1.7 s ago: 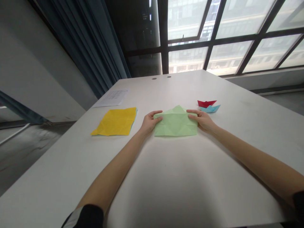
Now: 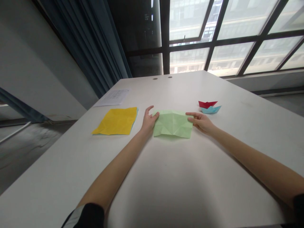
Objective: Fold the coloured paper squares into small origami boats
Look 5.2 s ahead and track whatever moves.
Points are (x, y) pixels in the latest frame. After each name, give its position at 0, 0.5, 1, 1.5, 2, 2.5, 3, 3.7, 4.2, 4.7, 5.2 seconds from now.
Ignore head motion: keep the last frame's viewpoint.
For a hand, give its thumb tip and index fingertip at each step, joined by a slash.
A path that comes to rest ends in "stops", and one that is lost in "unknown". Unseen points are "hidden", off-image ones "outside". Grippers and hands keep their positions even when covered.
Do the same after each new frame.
light green origami paper: (173, 125) (174, 126) (175, 124) (174, 123) (175, 119) (173, 119) (176, 118) (177, 123) (175, 117) (179, 119) (180, 119)
left hand: (161, 113)/(154, 106) (165, 118)/(163, 116) (165, 117)/(165, 116) (172, 119)/(169, 117) (176, 119)/(170, 113) (169, 118)/(165, 114) (165, 119)/(163, 118) (168, 122)/(168, 121) (168, 121)/(166, 120) (174, 123)/(170, 122) (177, 124)/(173, 123)
right hand: (188, 119)/(186, 115) (187, 119)/(185, 117) (188, 117)/(186, 115) (183, 121)/(181, 118) (179, 131)/(173, 124) (182, 123)/(181, 117) (184, 121)/(184, 118) (182, 126)/(181, 114) (185, 123)/(184, 111) (181, 124)/(188, 109) (181, 125)/(190, 109)

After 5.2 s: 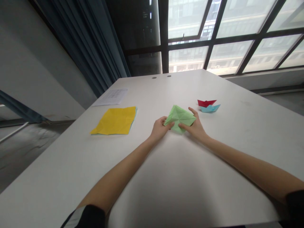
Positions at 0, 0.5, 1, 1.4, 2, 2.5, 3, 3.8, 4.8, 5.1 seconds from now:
light green origami paper: (179, 118) (175, 123) (176, 130) (175, 128) stops
left hand: (176, 123)/(172, 122) (167, 122)/(167, 120) (177, 134)/(175, 124) (173, 133)/(170, 121) (168, 128)/(166, 121) (165, 128)/(166, 126) (170, 129)/(171, 128) (168, 127)/(163, 129) (163, 128)/(167, 128) (165, 130)/(170, 130)
right hand: (180, 124)/(189, 108) (183, 121)/(184, 123) (180, 128)/(177, 125) (181, 130)/(179, 124) (183, 125)/(182, 120) (187, 125)/(182, 125) (182, 129)/(179, 127) (182, 128)/(183, 126) (182, 128)/(183, 126) (182, 128)/(180, 127)

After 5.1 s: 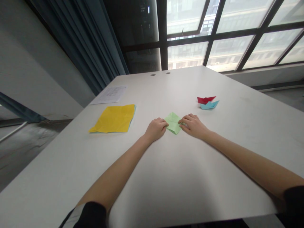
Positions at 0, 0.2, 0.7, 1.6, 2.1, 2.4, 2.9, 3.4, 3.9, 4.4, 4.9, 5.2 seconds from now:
light green origami paper: (173, 123) (174, 123) (173, 122) (170, 117) (171, 110) (175, 105) (172, 121) (174, 123) (174, 123) (174, 125) stops
left hand: (164, 127)/(169, 127) (166, 128)/(170, 128) (165, 126)/(167, 125) (164, 120)/(161, 115) (165, 117)/(159, 112) (164, 118)/(160, 112) (160, 118)/(161, 116) (165, 124)/(164, 120) (166, 124)/(164, 121) (165, 124)/(165, 122) (170, 127)/(170, 125) (170, 127)/(168, 126)
right hand: (181, 126)/(179, 124) (182, 126)/(174, 123) (182, 132)/(175, 135) (179, 128)/(176, 125) (176, 122)/(179, 111) (182, 115)/(187, 107) (177, 130)/(173, 131) (183, 120)/(181, 120) (184, 121)/(183, 118) (188, 122)/(182, 122) (179, 128)/(176, 125) (177, 130)/(174, 125)

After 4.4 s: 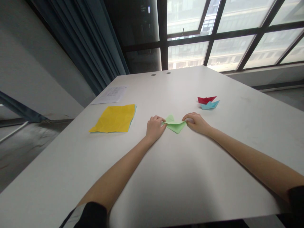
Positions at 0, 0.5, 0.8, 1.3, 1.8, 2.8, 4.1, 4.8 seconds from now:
left hand: (166, 124)/(165, 122) (171, 127)/(171, 125) (170, 127)/(168, 126) (165, 123)/(164, 120) (165, 124)/(167, 122) (165, 124)/(167, 123) (167, 123)/(168, 123) (173, 124)/(171, 123)
right hand: (189, 122)/(183, 122) (180, 128)/(177, 125) (177, 130)/(174, 125) (178, 129)/(175, 124) (179, 128)/(176, 124) (178, 129)/(176, 124) (179, 133)/(175, 130) (179, 126)/(175, 125)

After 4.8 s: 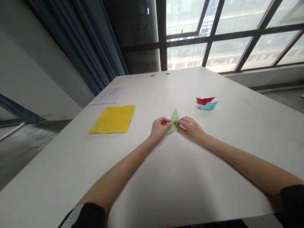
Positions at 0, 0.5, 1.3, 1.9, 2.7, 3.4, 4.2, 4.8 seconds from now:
light green origami paper: (174, 122) (175, 125) (174, 124) (171, 122) (170, 122) (172, 124) (174, 128) (174, 128)
left hand: (172, 124)/(170, 123) (174, 122)/(170, 118) (174, 123)/(169, 118) (173, 124)/(168, 118) (171, 125)/(169, 118) (163, 124)/(169, 120) (171, 129)/(172, 121) (175, 136)/(171, 119)
right hand: (178, 126)/(174, 125) (176, 127)/(174, 122) (176, 127)/(174, 122) (177, 128)/(173, 123) (176, 125)/(172, 120) (178, 122)/(176, 119) (178, 127)/(174, 126) (178, 132)/(175, 124)

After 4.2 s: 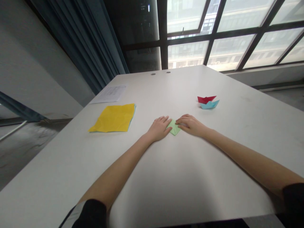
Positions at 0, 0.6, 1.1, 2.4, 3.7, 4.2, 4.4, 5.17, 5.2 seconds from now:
light green origami paper: (174, 127) (175, 127) (174, 125) (176, 128) (176, 127) (175, 119) (176, 120) (176, 126) (176, 126)
left hand: (172, 128)/(172, 120) (175, 135)/(172, 118) (169, 129)/(171, 125) (169, 126)/(176, 126) (167, 124)/(169, 123) (168, 119)/(167, 121) (169, 121)/(168, 119) (168, 126)/(170, 125) (169, 127)/(171, 124)
right hand: (179, 126)/(175, 125) (179, 131)/(176, 123) (179, 130)/(175, 122) (180, 124)/(175, 122) (183, 123)/(178, 124) (184, 121)/(181, 119) (183, 120)/(182, 117) (183, 127)/(180, 123) (183, 127)/(180, 122)

